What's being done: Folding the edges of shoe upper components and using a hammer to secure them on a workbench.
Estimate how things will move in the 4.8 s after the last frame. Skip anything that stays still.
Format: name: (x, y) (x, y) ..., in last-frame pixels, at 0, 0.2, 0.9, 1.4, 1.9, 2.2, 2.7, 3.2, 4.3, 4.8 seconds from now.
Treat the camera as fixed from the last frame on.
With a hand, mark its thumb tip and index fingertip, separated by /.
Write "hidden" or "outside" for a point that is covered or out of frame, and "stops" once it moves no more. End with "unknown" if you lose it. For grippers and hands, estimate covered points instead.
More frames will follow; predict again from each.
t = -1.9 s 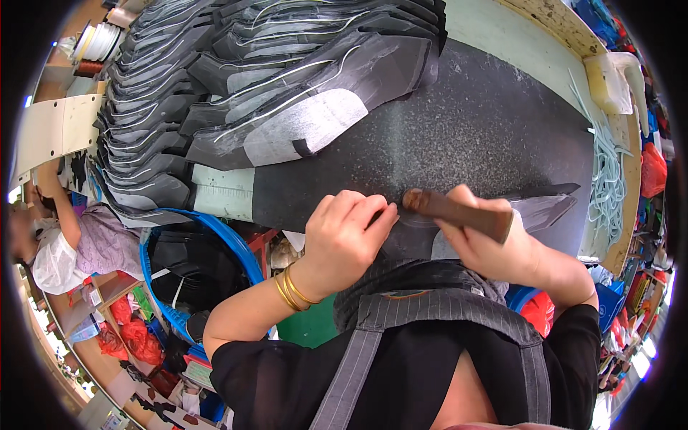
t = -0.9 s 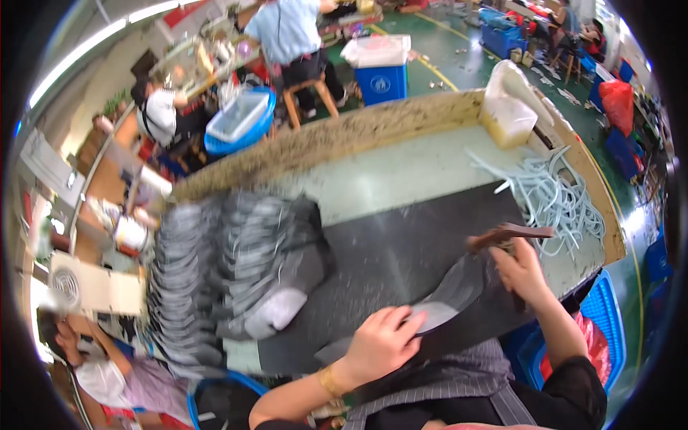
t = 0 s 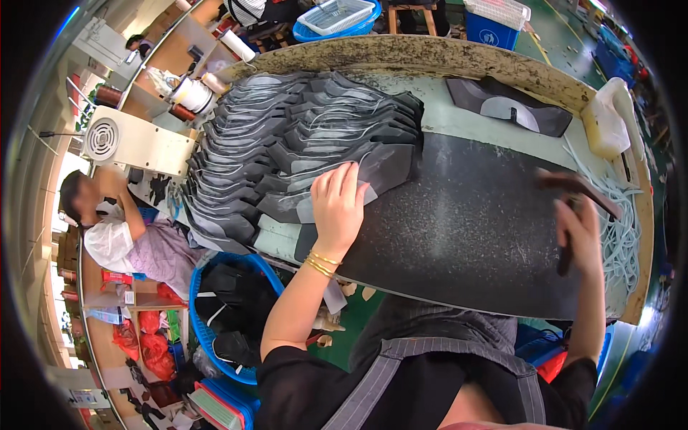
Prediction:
rusty hammer: (575, 193) (429, 144) (439, 169) (521, 286) (537, 259) (514, 262) (508, 266) (503, 258) (510, 255) (508, 241)
black shoe upper with white patch: (338, 193) (334, 193) (341, 275) (427, 282) (427, 280) (427, 281) (424, 282) (422, 282) (439, 275) (456, 269)
left hand: (365, 189)/(356, 169) (364, 177)/(356, 165) (339, 263)/(336, 245) (472, 258)/(480, 248) (467, 259)/(473, 254) (463, 261)/(470, 253) (457, 269)/(471, 260) (449, 268)/(461, 262) (444, 260)/(457, 255) (455, 250)/(460, 249)
right hand: (560, 206)/(556, 197) (413, 165)/(405, 140) (419, 200)/(420, 188) (506, 293)/(502, 274) (516, 268)/(513, 252) (503, 268)/(505, 255) (503, 274)/(492, 253) (497, 266)/(488, 249) (489, 273)/(480, 255) (496, 249)/(491, 235)

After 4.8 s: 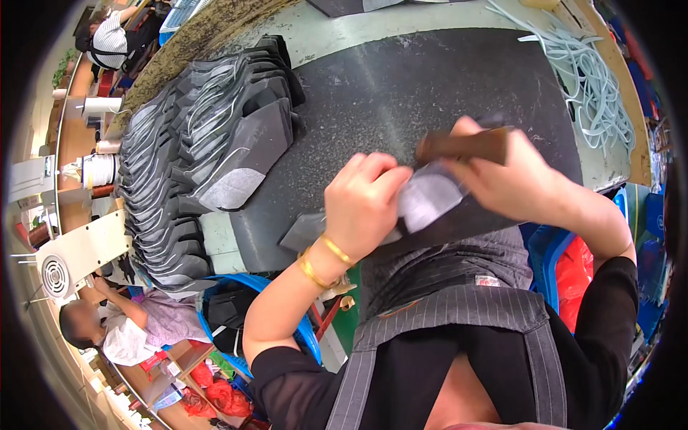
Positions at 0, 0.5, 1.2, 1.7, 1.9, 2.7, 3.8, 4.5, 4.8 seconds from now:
rusty hammer: (464, 146) (482, 152) (445, 179) (421, 201) (428, 155) (372, 216) (367, 208) (328, 213) (499, 96)
black shoe upper with white patch: (414, 204) (431, 196) (422, 206) (417, 211) (416, 210) (400, 215) (388, 216) (397, 219) (426, 186)
left hand: (404, 181)/(408, 178) (410, 179)/(419, 168) (386, 199)/(391, 188) (371, 214)/(374, 198) (359, 224)/(362, 208) (330, 233)/(328, 219) (329, 235)/(321, 223) (340, 250)/(329, 240) (431, 218)/(436, 179)
right hand: (451, 163)/(438, 147) (473, 163)/(458, 147) (444, 180)/(417, 163) (421, 199)/(392, 182) (408, 185)/(377, 165) (377, 228)/(339, 216) (367, 223)/(333, 213) (330, 228)/(303, 209) (474, 116)/(459, 104)

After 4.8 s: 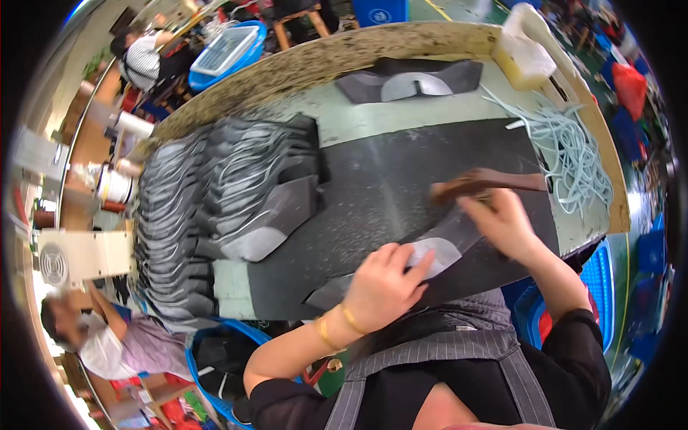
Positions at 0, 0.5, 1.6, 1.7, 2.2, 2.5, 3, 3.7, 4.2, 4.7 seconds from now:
rusty hammer: (484, 184) (533, 206) (432, 184) (466, 203) (483, 289) (480, 288) (489, 236) (467, 245) (463, 240) (455, 246)
black shoe upper with white patch: (421, 258) (409, 99) (404, 109) stops
black shoe upper with white patch: (255, 241) (255, 241) (368, 314) (374, 311) (380, 307) (376, 302) (378, 300) (383, 302) (383, 303) (380, 312)
left hand: (424, 283)/(430, 252) (446, 140)/(435, 124) (390, 296)/(382, 284) (401, 291)/(393, 281) (410, 272)/(408, 258) (421, 259)/(422, 247) (419, 259)/(425, 253) (413, 270)/(423, 261) (405, 276)/(411, 264) (393, 287)/(399, 280)
right hand: (463, 201)/(452, 192) (531, 208)/(528, 205) (393, 221)/(384, 205) (434, 236)/(428, 219) (468, 300)/(476, 290) (466, 301)/(461, 282) (470, 256)/(461, 239) (463, 261)/(443, 241) (455, 257)/(438, 241) (441, 272)/(426, 256)

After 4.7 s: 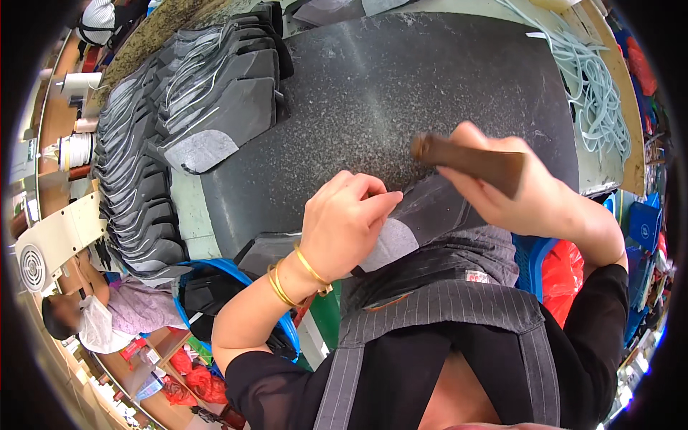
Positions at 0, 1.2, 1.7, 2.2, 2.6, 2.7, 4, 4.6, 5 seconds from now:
rusty hammer: (469, 160) (457, 191) (500, 130) (479, 140) (450, 176) (451, 146) (392, 196) (371, 206) (374, 206)
black shoe upper with white patch: (368, 242) (387, 221) (426, 190) (420, 197) (420, 203) stops
left hand: (383, 209)/(392, 199) (373, 200)/(379, 190) (406, 164)/(413, 155) (390, 183)/(396, 172) (374, 191)/(379, 179) (367, 198)/(377, 184) (322, 229)/(325, 216) (318, 227)/(312, 211) (323, 228)/(319, 216)
right hand: (449, 193)/(429, 170) (445, 200)/(424, 177) (492, 146)/(482, 119) (468, 163)/(457, 145) (439, 191)/(410, 169) (442, 170)/(419, 146) (383, 225)/(337, 207) (373, 225)/(329, 210) (371, 223)/(339, 210)

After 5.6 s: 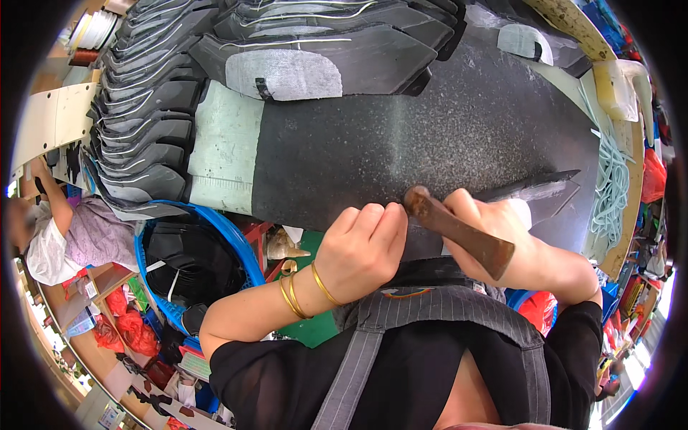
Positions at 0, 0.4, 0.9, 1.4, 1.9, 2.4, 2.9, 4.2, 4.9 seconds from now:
rusty hammer: (458, 229) (463, 207) (551, 164) (578, 207) (538, 84) (396, 14) (393, 49) (542, 249) (563, 224)
black shoe upper with white patch: (482, 228) (480, 223) (486, 211) (551, 14) (532, 53) stops
black shoe upper with white patch: (284, 73) (284, 73) (284, 73) (284, 73) (287, 70) (292, 206) (325, 120) (449, 235) (450, 235)
black shoe upper with white patch: (290, 31) (290, 31) (290, 31) (290, 31) (290, 31) (306, 187) (329, 87) (362, 101) (362, 101)
left hand: (389, 234)/(397, 211) (392, 228)/(388, 208) (467, 244)/(484, 207) (559, 36)/(573, 23) (333, 59)/(319, 35) (301, 184)/(284, 169) (367, 111)/(385, 107) (504, 204)/(516, 193) (500, 212)/(510, 208)
right hand: (453, 235)/(426, 193) (453, 218)/(431, 184) (527, 180)/(523, 163) (569, 205)/(570, 208) (504, 97)/(497, 61) (388, 43)/(398, 28) (398, 74)/(384, 51) (530, 255)/(529, 236) (547, 236)/(543, 210)

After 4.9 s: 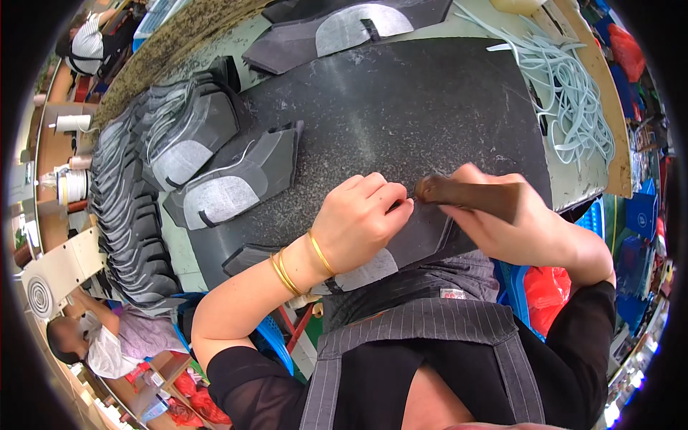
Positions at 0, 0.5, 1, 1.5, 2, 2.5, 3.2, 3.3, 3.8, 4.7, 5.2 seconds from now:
rusty hammer: (469, 197) (472, 194) (469, 188) (442, 217) (451, 177) (419, 204) (477, 151) (440, 181) (409, 210) (370, 231) (331, 255)
black shoe upper with white patch: (346, 261) (349, 263) (345, 266) (342, 273) (353, 251) (356, 260) (399, 221) (398, 223) (390, 232) (379, 244) (371, 242)
left hand: (395, 216)/(402, 208) (389, 227)/(400, 212) (376, 235)/(383, 220) (350, 249)/(361, 239) (355, 227)/(358, 215) (332, 241)/(341, 232) (366, 213)/(374, 201) (367, 214)/(378, 201) (348, 234)/(358, 219) (311, 257)/(312, 245) (295, 263)/(292, 253)
right hand: (452, 221)/(426, 198) (451, 214)/(427, 190) (437, 217)/(412, 200) (412, 239)/(386, 222) (429, 209)/(414, 192) (407, 232)/(375, 213) (441, 177)/(431, 164) (430, 190)/(414, 173) (402, 214)/(377, 196) (355, 249)/(323, 239) (340, 259)/(300, 249)

